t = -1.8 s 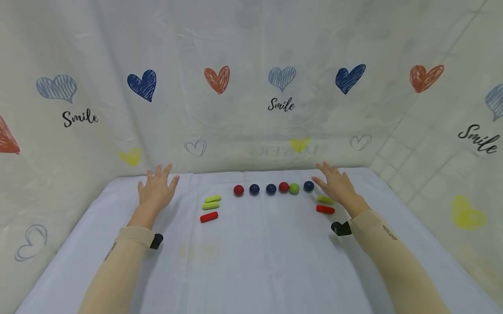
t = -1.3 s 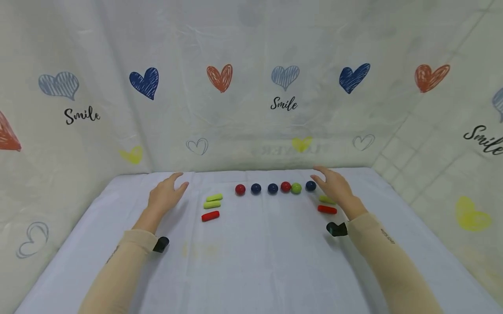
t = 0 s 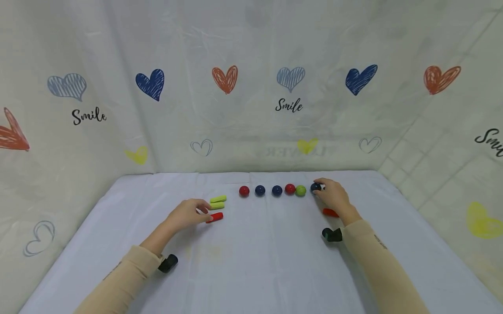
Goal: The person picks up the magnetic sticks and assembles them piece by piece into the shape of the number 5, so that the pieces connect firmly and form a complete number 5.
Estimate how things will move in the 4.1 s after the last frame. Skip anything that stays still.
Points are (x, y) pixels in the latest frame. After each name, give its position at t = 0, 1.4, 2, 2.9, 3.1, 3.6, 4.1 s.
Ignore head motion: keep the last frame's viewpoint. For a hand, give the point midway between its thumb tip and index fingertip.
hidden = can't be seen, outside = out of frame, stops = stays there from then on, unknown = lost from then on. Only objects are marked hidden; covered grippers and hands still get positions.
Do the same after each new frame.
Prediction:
red magnetic stick: (215, 217) (217, 217) (228, 210) (245, 207) (249, 207) (258, 207) (261, 207)
dark blue magnetic ball: (315, 188) (316, 185) (305, 190) (286, 201) (285, 202) (283, 205) (279, 206)
left hand: (217, 216) (217, 221) (229, 214) (247, 210) (251, 209) (260, 209) (264, 209)
right hand: (321, 187) (322, 185) (312, 189) (293, 202) (292, 204) (290, 206) (285, 207)

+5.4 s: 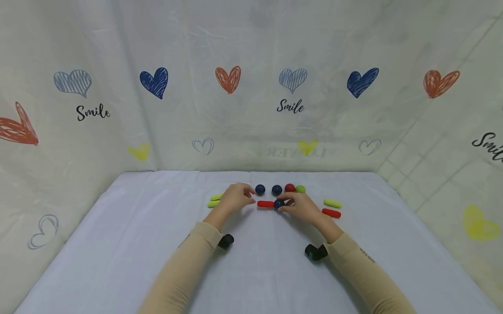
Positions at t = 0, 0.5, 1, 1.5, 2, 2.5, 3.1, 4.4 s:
red magnetic ball: (245, 189) (245, 189) (245, 190) (246, 190) (246, 190) (246, 195) (245, 201) (243, 204)
left hand: (261, 199) (252, 187) (253, 187) (254, 191) (254, 190) (255, 196) (255, 203) (253, 205)
right hand: (284, 206) (284, 205) (285, 205) (285, 205) (284, 205) (283, 202) (277, 202) (309, 194)

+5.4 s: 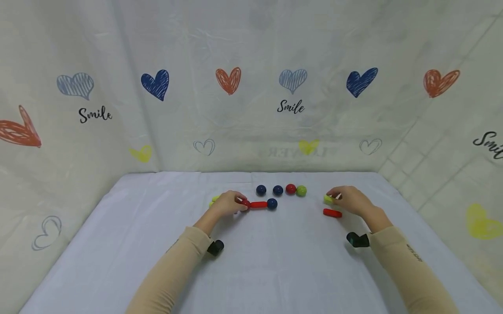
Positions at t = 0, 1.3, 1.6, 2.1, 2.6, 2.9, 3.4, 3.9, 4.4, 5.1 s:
lime green magnetic stick: (330, 200) (276, 207) (269, 211) (259, 216) (254, 216) (250, 216) stops
right hand: (337, 201) (283, 207) (276, 210) (266, 214) (261, 214) (258, 212) (257, 214) (266, 214) (299, 192) (310, 190)

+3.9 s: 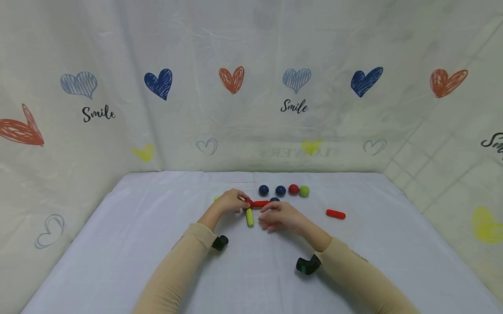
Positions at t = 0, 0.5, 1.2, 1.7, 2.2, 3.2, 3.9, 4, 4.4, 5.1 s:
lime green magnetic ball: (304, 191) (304, 191) (305, 190) (307, 189) (304, 186) (271, 208) (252, 230) stops
right hand: (269, 215) (302, 193) (313, 191) (314, 191) (310, 189) (277, 212) (258, 234) stops

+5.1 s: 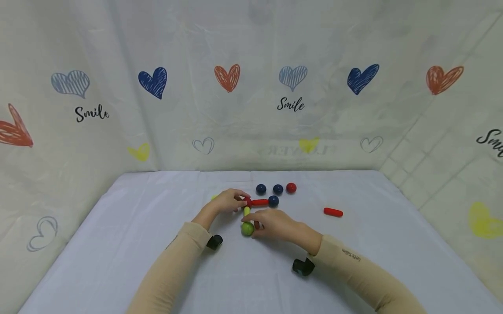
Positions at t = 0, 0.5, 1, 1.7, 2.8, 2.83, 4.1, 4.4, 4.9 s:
red magnetic stick: (333, 212) (333, 212) (333, 212) (333, 212) (312, 204) (310, 204) (266, 226) (263, 229) (264, 229)
left hand: (255, 201) (253, 196) (254, 212) (257, 228) stops
right hand: (254, 231) (273, 216) (307, 201) (334, 208) (317, 207) (315, 207) (273, 230) (268, 232) (268, 230)

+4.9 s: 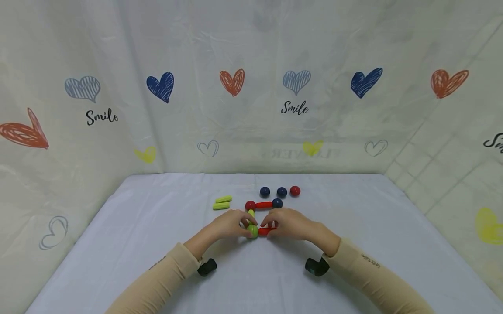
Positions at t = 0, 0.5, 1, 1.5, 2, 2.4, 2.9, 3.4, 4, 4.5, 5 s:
red magnetic ball: (295, 191) (295, 191) (295, 191) (293, 190) (297, 189) (300, 187) (290, 205) (282, 218) (279, 228) stops
right hand: (272, 232) (283, 199) (298, 182) (300, 190) (301, 192) (305, 190) (295, 208) (286, 221) (284, 232) stops

